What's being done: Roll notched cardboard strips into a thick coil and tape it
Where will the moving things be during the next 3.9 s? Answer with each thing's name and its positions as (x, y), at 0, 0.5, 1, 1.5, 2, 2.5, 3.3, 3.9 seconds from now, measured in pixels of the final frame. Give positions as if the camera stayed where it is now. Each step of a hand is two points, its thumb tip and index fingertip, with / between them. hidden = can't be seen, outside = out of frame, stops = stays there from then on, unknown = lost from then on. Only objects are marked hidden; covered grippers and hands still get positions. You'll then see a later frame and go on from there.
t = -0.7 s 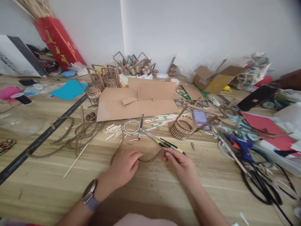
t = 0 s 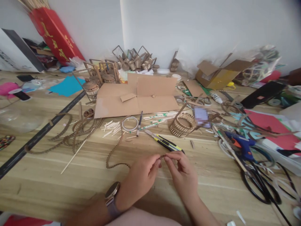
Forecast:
left hand: (158, 160)/(165, 160) (157, 160)/(160, 168) (156, 161)/(159, 168) (157, 161)/(160, 156) (157, 161)/(164, 165) (155, 164)/(159, 169) (156, 164)/(157, 171) (157, 164)/(158, 172)
right hand: (166, 156)/(165, 158) (162, 162)/(158, 159) (161, 159)/(159, 161) (163, 159)/(162, 163) (164, 160)/(162, 163) stops

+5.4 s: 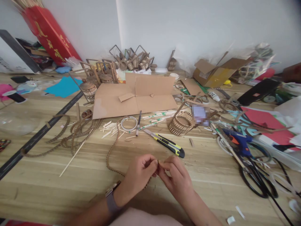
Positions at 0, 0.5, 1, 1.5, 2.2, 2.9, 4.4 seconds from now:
left hand: (158, 161)/(158, 171) (161, 160)/(160, 171) (157, 158)/(158, 168) (161, 165)/(165, 162) (158, 162)/(161, 167) (156, 161)/(159, 168) (158, 162)/(165, 163)
right hand: (161, 165)/(158, 168) (162, 166)/(158, 169) (161, 161)/(157, 159) (164, 161)/(160, 160) (162, 160)/(162, 165) (161, 161)/(160, 166) (164, 160)/(164, 166)

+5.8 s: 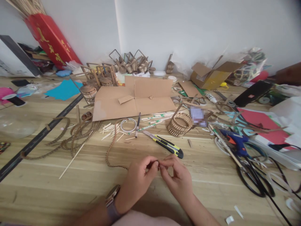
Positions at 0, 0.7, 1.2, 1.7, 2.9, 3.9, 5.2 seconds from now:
long notched cardboard strip: (118, 166) (119, 166) (118, 167) (118, 167) (121, 169) (116, 162) (122, 155)
left hand: (156, 163)/(161, 165) (157, 163)/(164, 165) (154, 165)/(159, 166) (154, 161)/(158, 164) (166, 164)/(166, 170) (179, 170)/(173, 174) (166, 145)/(172, 146)
right hand: (161, 163)/(159, 167) (162, 163)/(161, 165) (160, 163)/(158, 169) (161, 160)/(157, 159) (167, 167)/(163, 168) (178, 167)/(168, 162) (168, 144)/(165, 146)

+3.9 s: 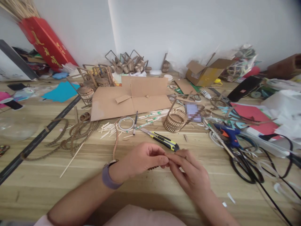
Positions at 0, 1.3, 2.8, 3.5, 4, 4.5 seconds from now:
long notched cardboard strip: (114, 156) (119, 149) (116, 150) (118, 157) (118, 157) (120, 160)
left hand: (173, 161)/(168, 165) (160, 139)/(166, 139) (168, 153)/(168, 153) (164, 148)/(170, 152) (162, 148)/(166, 153) (161, 147)/(162, 154)
right hand: (172, 159)/(163, 154) (163, 138)/(159, 139) (168, 149)/(163, 149) (169, 146)/(166, 146) (166, 148)/(164, 149) (167, 148)/(162, 145)

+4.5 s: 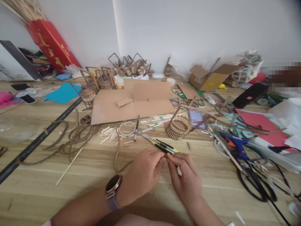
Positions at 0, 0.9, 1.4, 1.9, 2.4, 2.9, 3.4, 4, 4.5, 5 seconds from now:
long notched cardboard strip: (120, 171) (120, 170) (120, 171) (120, 171) (114, 166) (119, 161) (107, 158) (117, 157) (108, 156) (115, 157)
left hand: (164, 157)/(164, 165) (161, 158)/(166, 163) (160, 160)/(170, 159) (161, 160)/(167, 165) (166, 158)/(167, 171) (173, 160)/(171, 166) (164, 164)/(161, 168) (173, 163)/(169, 168) (160, 165)/(157, 169) (168, 162)/(167, 164)
right hand: (170, 159)/(165, 156) (168, 157)/(164, 154) (170, 158)/(167, 159) (169, 160)/(168, 164) (170, 160)/(169, 165) (170, 163)/(166, 166) (165, 162)/(159, 162) (169, 163)/(165, 161) (162, 164)/(157, 164) (166, 161)/(165, 162)

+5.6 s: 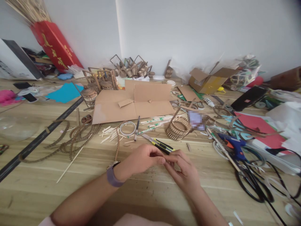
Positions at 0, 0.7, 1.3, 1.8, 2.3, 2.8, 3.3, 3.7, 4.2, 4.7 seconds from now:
long notched cardboard strip: (116, 157) (116, 159) (112, 155) (119, 153) (123, 154) (147, 143) (140, 149) (127, 150) (129, 147) (127, 149)
left hand: (166, 161)/(164, 163) (163, 157)/(164, 157) (164, 165)/(163, 165) (170, 166)/(164, 170) (168, 162)/(165, 166) (137, 147)/(134, 150) (125, 159)/(128, 135) (170, 155)/(172, 160) (174, 157)/(167, 166) (166, 156)/(163, 160)
right hand: (166, 159)/(162, 160) (166, 157)/(159, 152) (165, 160)/(162, 160) (168, 164)/(165, 164) (165, 162)/(163, 161) (187, 149)/(187, 146) (171, 153)/(171, 150) (168, 157)/(167, 157) (166, 162)/(165, 162) (166, 158)/(164, 156)

